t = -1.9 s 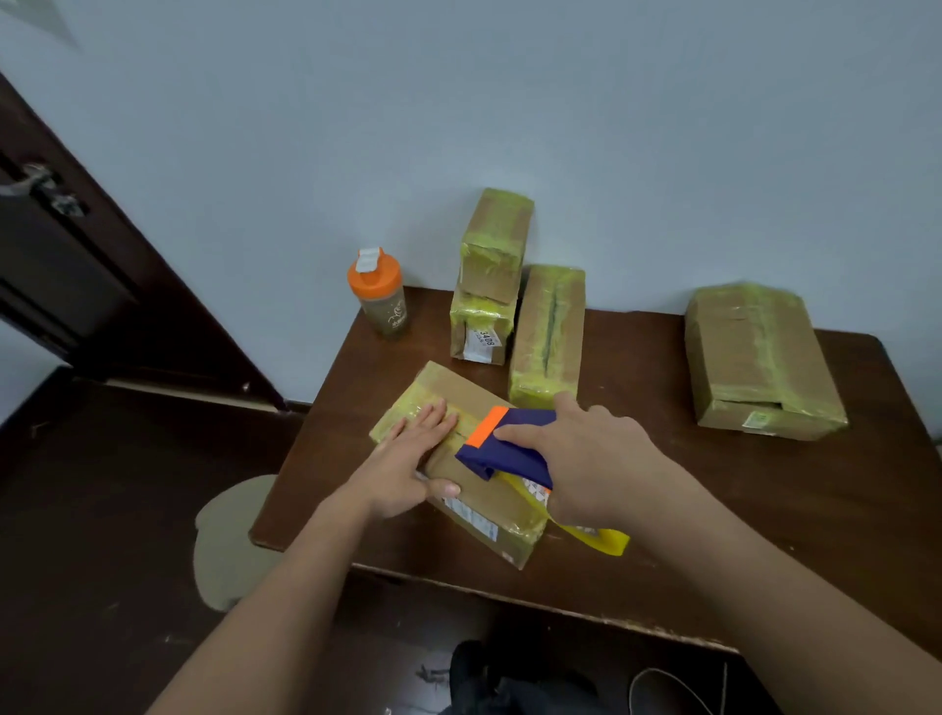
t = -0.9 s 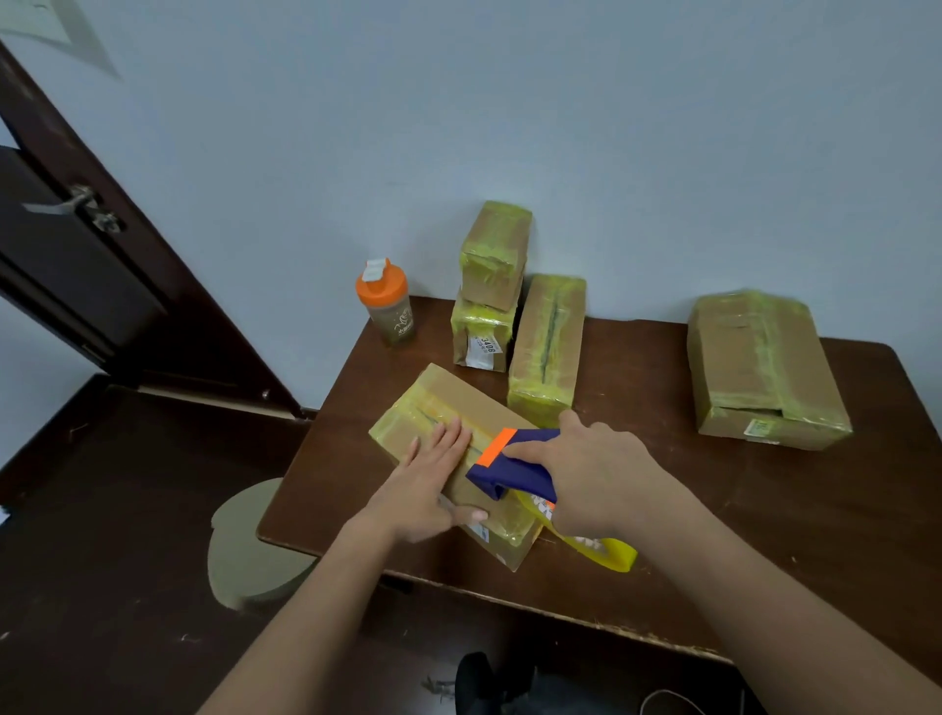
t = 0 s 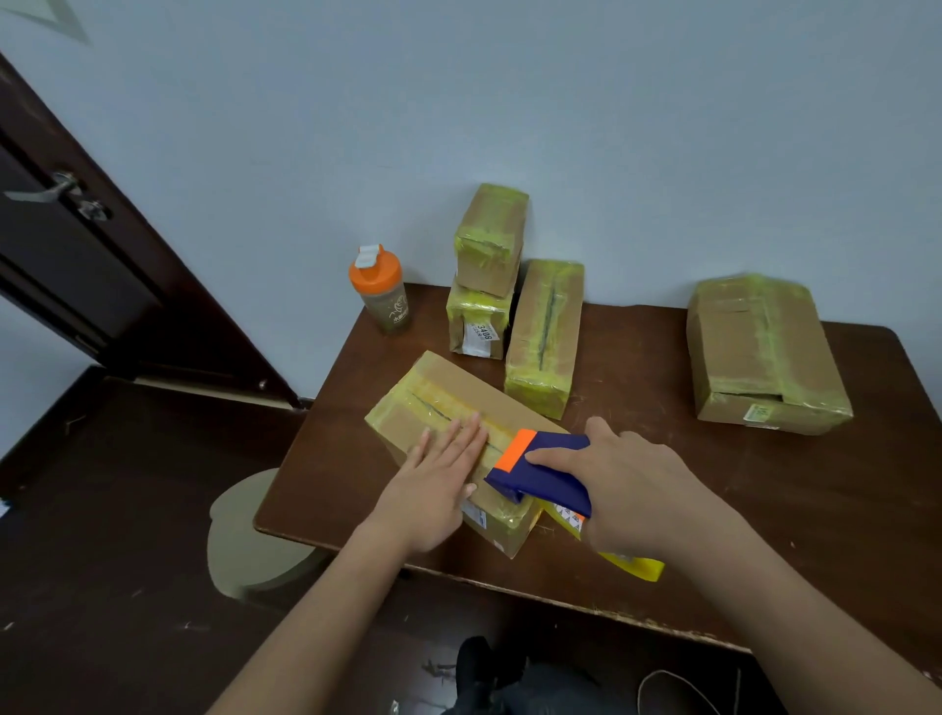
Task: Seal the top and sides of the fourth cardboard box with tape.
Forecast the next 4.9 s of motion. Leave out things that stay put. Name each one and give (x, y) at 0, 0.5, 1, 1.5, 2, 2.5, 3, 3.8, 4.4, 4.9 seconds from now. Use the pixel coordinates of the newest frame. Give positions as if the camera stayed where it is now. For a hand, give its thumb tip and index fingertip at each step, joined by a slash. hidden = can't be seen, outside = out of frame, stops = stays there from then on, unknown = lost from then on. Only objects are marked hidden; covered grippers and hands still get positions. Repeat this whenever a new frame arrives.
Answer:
yellow-taped cardboard box: (459, 445) (434, 424) (435, 422) (470, 410) (459, 398) (455, 396) (460, 395) (439, 380) stops
blue and orange tape dispenser with yellow tape roll: (564, 485) (525, 458) (545, 460) (576, 472) (548, 458) (555, 456) (556, 471) (524, 449) (558, 459) (566, 470)
left hand: (471, 476)/(483, 417) (444, 444)/(457, 400) (465, 462)/(450, 400) (470, 455)/(486, 409) (499, 467)/(476, 392) (497, 464)/(482, 386) (497, 460)/(489, 390) (457, 447)/(470, 387) (465, 442)/(477, 378) (458, 439)/(484, 386)
right hand: (566, 513)/(521, 435) (525, 488)/(489, 412) (549, 488)/(510, 409) (573, 519)/(544, 428) (536, 502)/(517, 409) (550, 505)/(527, 412) (550, 515)/(535, 423) (525, 496)/(506, 406) (559, 501)/(535, 413) (563, 526)/(548, 428)

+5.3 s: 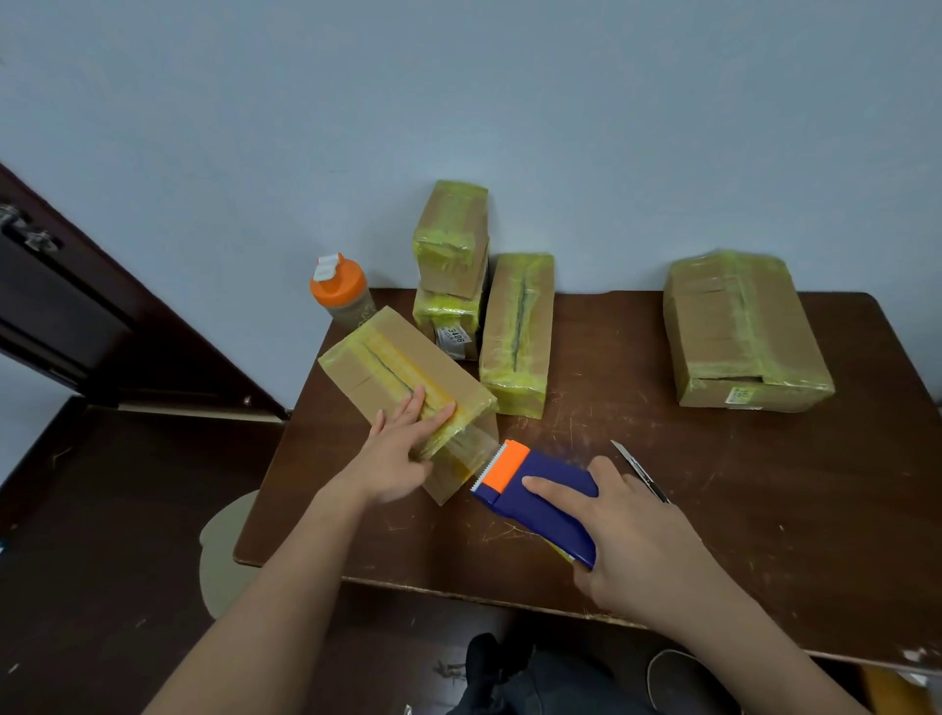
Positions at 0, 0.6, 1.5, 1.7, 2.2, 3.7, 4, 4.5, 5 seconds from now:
yellow-taped cardboard box: (411, 395) (410, 393) (405, 393) (391, 404) (383, 436) (380, 437) (392, 439) (392, 439) (385, 442)
blue and orange tape dispenser with yellow tape roll: (546, 507) (525, 493) (576, 504) (572, 510) (598, 517) stops
left hand: (431, 452)/(454, 398) (467, 434)/(454, 398) (459, 431)/(455, 396) (463, 447)/(451, 400) (437, 430)/(426, 392) (385, 421)/(373, 378) (326, 381)/(306, 382) (327, 367)/(328, 410) (366, 404)/(298, 386)
right hand: (553, 557)/(526, 456) (519, 511)/(497, 454) (564, 504)/(557, 467) (568, 524)/(553, 472) (493, 450)/(498, 432) (485, 432)/(500, 436) (479, 385)/(498, 392) (431, 397)/(474, 398) (377, 395)/(487, 384)

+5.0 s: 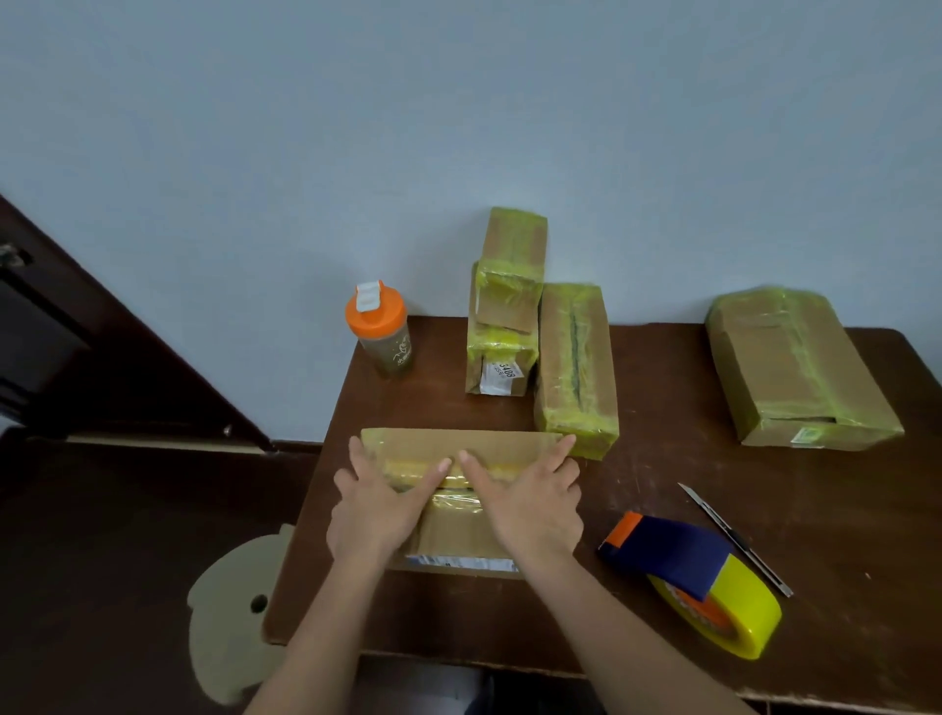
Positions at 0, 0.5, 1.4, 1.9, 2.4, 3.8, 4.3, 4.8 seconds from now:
yellow-taped cardboard box: (459, 498) (459, 500) (460, 496) (465, 474) (455, 470) (438, 469) stops
blue and orange tape dispenser with yellow tape roll: (692, 575) (692, 575) (692, 575) (692, 575) (677, 578) (740, 533) (712, 508) (667, 497)
left hand: (445, 457)/(353, 434) (432, 461)/(353, 437) (387, 455)/(355, 486) (438, 468)/(425, 447) (505, 459)/(475, 416) (628, 489)/(642, 496) (614, 475)/(622, 471) (446, 465)/(453, 467)
right hand: (462, 448)/(575, 431) (463, 467)/(567, 424) (524, 473)/(544, 436) (588, 498)/(575, 512) (639, 555)/(665, 549) (768, 535)/(696, 465) (732, 515)/(673, 440) (679, 513)/(627, 440)

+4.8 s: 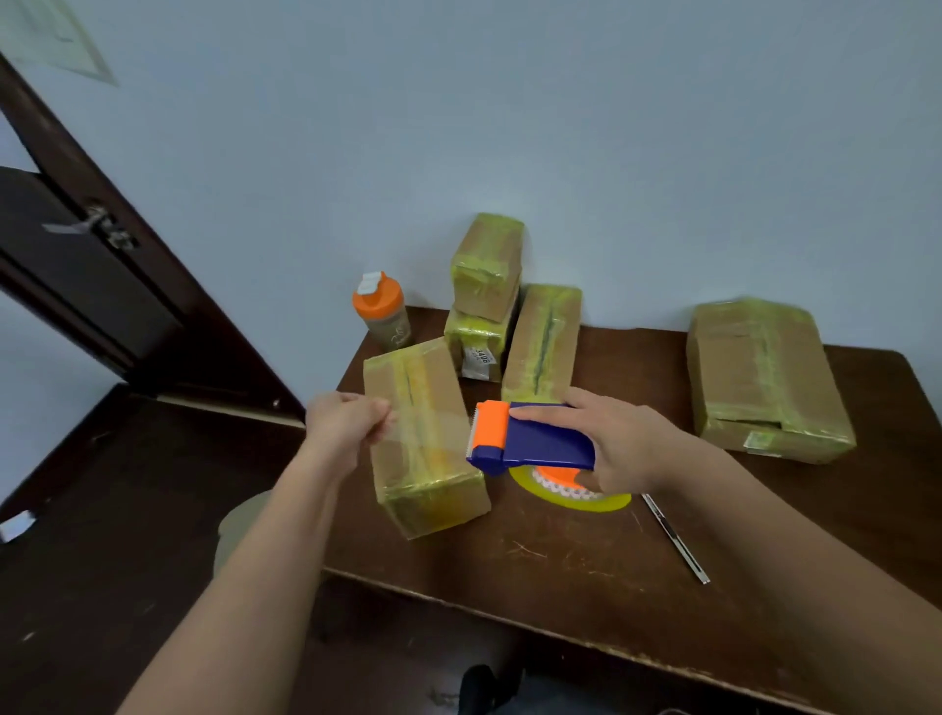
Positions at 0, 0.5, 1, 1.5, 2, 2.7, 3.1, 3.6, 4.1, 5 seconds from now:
blue and orange tape dispenser with yellow tape roll: (549, 451) (529, 454) (494, 469) (478, 449) (448, 457) (443, 463) (438, 471) (436, 471) (446, 468) (462, 475)
left hand: (384, 410)/(388, 411) (341, 440)/(350, 440) (327, 470)/(338, 464) (329, 467)/(342, 467) (321, 482)/(330, 480) (322, 484)/(328, 480) (328, 483)/(334, 486) (326, 483)/(335, 485) (320, 472)/(335, 478) (336, 480)/(349, 482)
right hand: (560, 467)/(513, 396) (546, 467)/(496, 401) (520, 483)/(474, 421) (524, 468)/(473, 404) (506, 478)/(452, 413) (506, 483)/(452, 417) (506, 489)/(452, 425) (512, 487)/(455, 428) (519, 483)/(461, 423) (526, 490)/(471, 427)

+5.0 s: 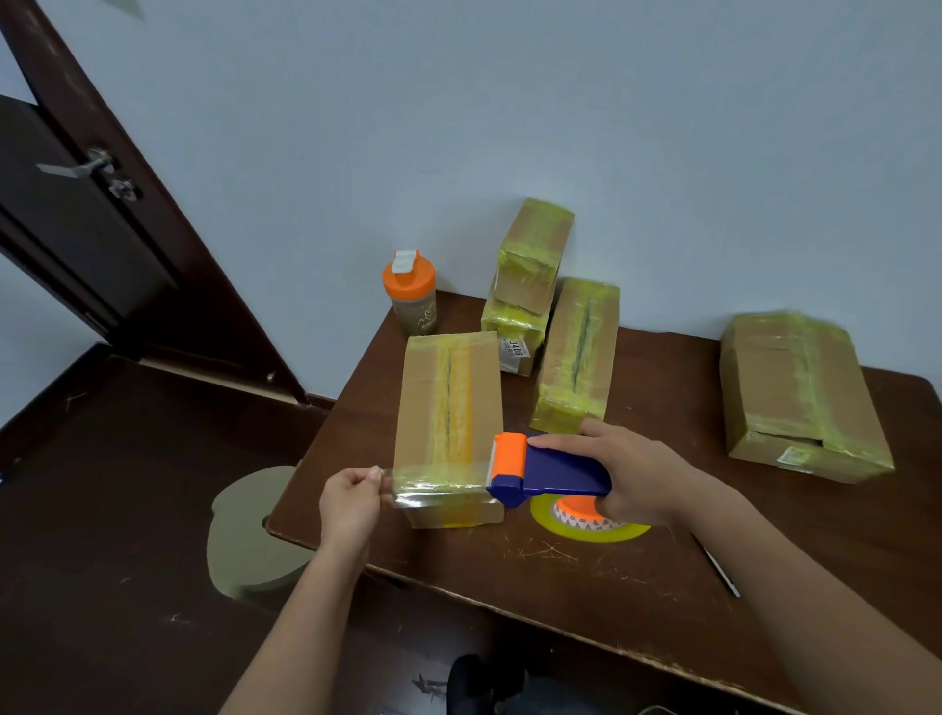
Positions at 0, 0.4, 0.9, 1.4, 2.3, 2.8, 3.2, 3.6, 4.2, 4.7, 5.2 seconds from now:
yellow-taped cardboard box: (450, 427) (450, 427) (450, 427) (443, 423) (433, 412) (434, 411) (436, 407) (435, 407) (429, 404) (429, 405) (421, 403)
blue and orange tape dispenser with yellow tape roll: (567, 484) (568, 484) (576, 489) (557, 487) (537, 478) (557, 480) (600, 472) (589, 504) (554, 506) (530, 494) (521, 488)
left hand: (372, 469)/(385, 472) (389, 474)/(400, 472) (400, 477)/(348, 471) (402, 500)/(421, 462) (432, 509)/(444, 437) (427, 509)/(447, 437) (441, 509)/(461, 436) (442, 521)/(479, 446) (422, 484)/(443, 435) (358, 438)/(350, 413) (374, 457)/(371, 438)
right hand: (580, 494)/(528, 424) (580, 500)/(530, 428) (583, 498)/(534, 428) (561, 494)/(518, 426) (540, 496)/(502, 423) (557, 516)/(521, 433) (582, 498)/(543, 428) (565, 483)/(541, 473) (552, 508)/(541, 463) (512, 489)/(522, 439) (441, 479)/(479, 422)

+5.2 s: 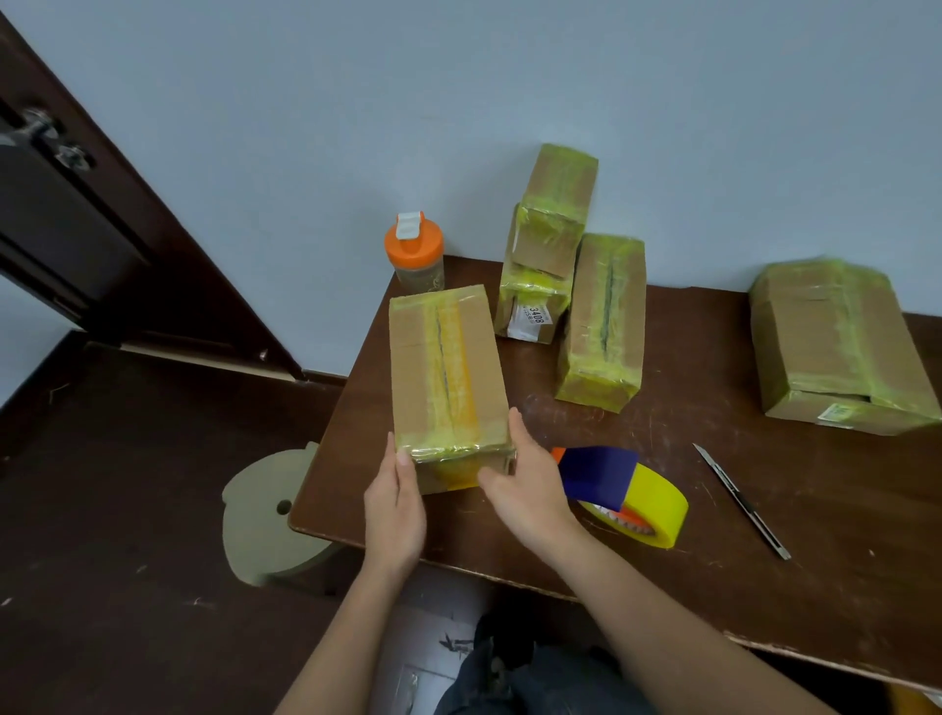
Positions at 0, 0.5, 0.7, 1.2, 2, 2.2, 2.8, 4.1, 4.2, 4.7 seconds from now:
yellow-taped cardboard box: (447, 386) (437, 383) (439, 381) (439, 380) (445, 384) (445, 386) (445, 382) (432, 423) (432, 423) (422, 430)
left hand: (404, 450)/(395, 428) (440, 465)/(429, 429) (440, 460)/(432, 427) (439, 455)/(435, 426) (391, 484)/(440, 425) (376, 484)/(439, 427) (415, 463)/(433, 423) (371, 434)/(322, 405) (402, 441)/(343, 406) (374, 425)/(338, 410)
right hand: (481, 469)/(513, 403) (455, 461)/(450, 410) (452, 456)/(456, 413) (456, 454)/(457, 414) (523, 459)/(461, 410) (517, 430)/(457, 410) (506, 442)/(460, 411) (515, 395)/(518, 372) (514, 395)/(521, 377) (527, 419)/(485, 357)

